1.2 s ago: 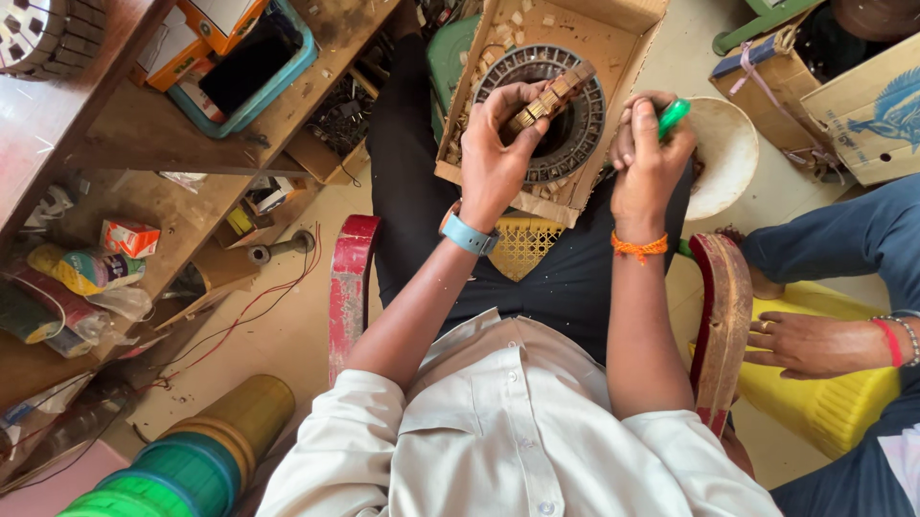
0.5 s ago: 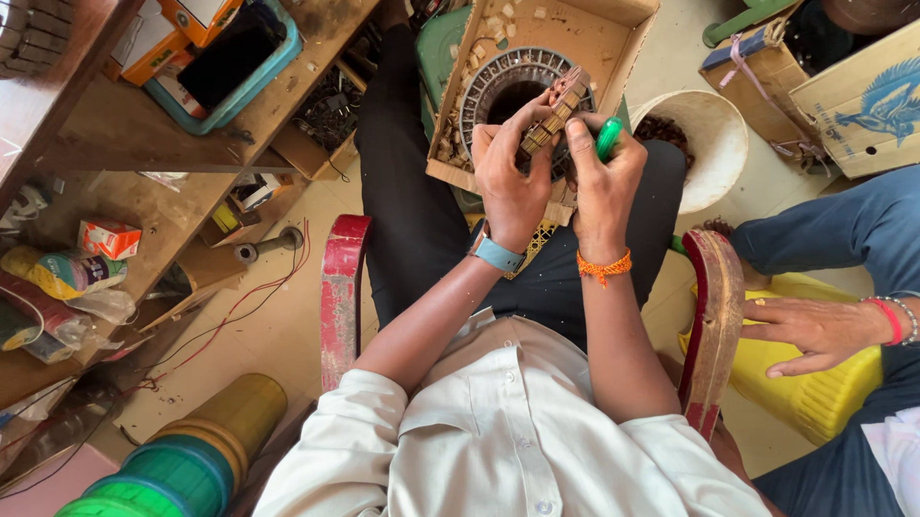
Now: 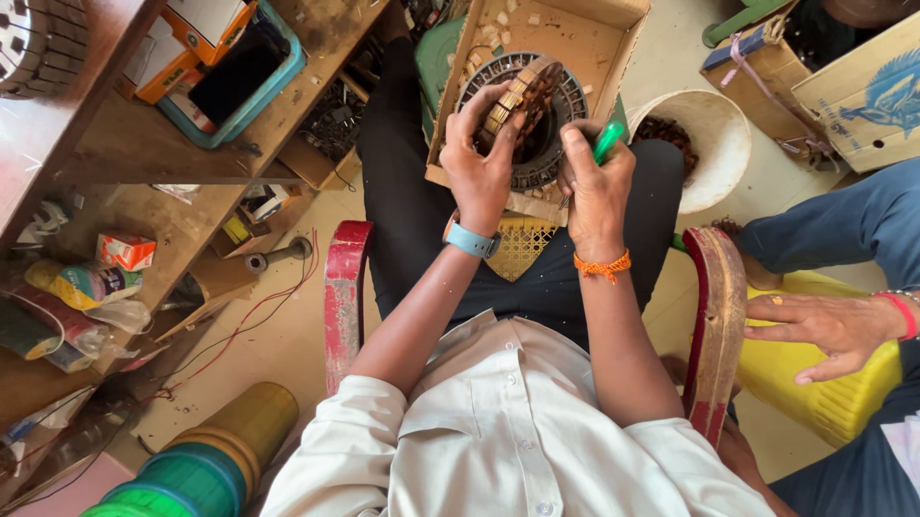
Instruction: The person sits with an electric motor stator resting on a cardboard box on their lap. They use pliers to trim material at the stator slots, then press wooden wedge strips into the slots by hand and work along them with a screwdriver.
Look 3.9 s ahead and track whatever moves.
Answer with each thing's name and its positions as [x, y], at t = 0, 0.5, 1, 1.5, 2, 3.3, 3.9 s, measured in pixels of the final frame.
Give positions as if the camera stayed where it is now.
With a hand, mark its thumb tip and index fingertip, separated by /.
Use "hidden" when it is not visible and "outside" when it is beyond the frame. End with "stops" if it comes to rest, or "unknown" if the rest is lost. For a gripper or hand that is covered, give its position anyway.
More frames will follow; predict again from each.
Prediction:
small round slotted motor stator: [519, 101] [527, 105] [524, 106] [519, 109] [487, 101] [485, 99] [512, 110]
green-handled screwdriver: [604, 144] [578, 131] [574, 126] [629, 122] [627, 146] [595, 140] [566, 174]
left hand: [522, 116]/[501, 86] [526, 128]/[511, 99] [525, 129]/[511, 97] [509, 122]/[494, 94] [465, 106]/[435, 70] [429, 77]/[450, 68] [522, 196]/[531, 155]
right hand: [569, 130]/[567, 127] [546, 117]/[540, 114] [543, 118]/[540, 121] [614, 112]/[601, 135] [615, 146]/[613, 123] [593, 133]/[598, 120] [569, 167]/[579, 148]

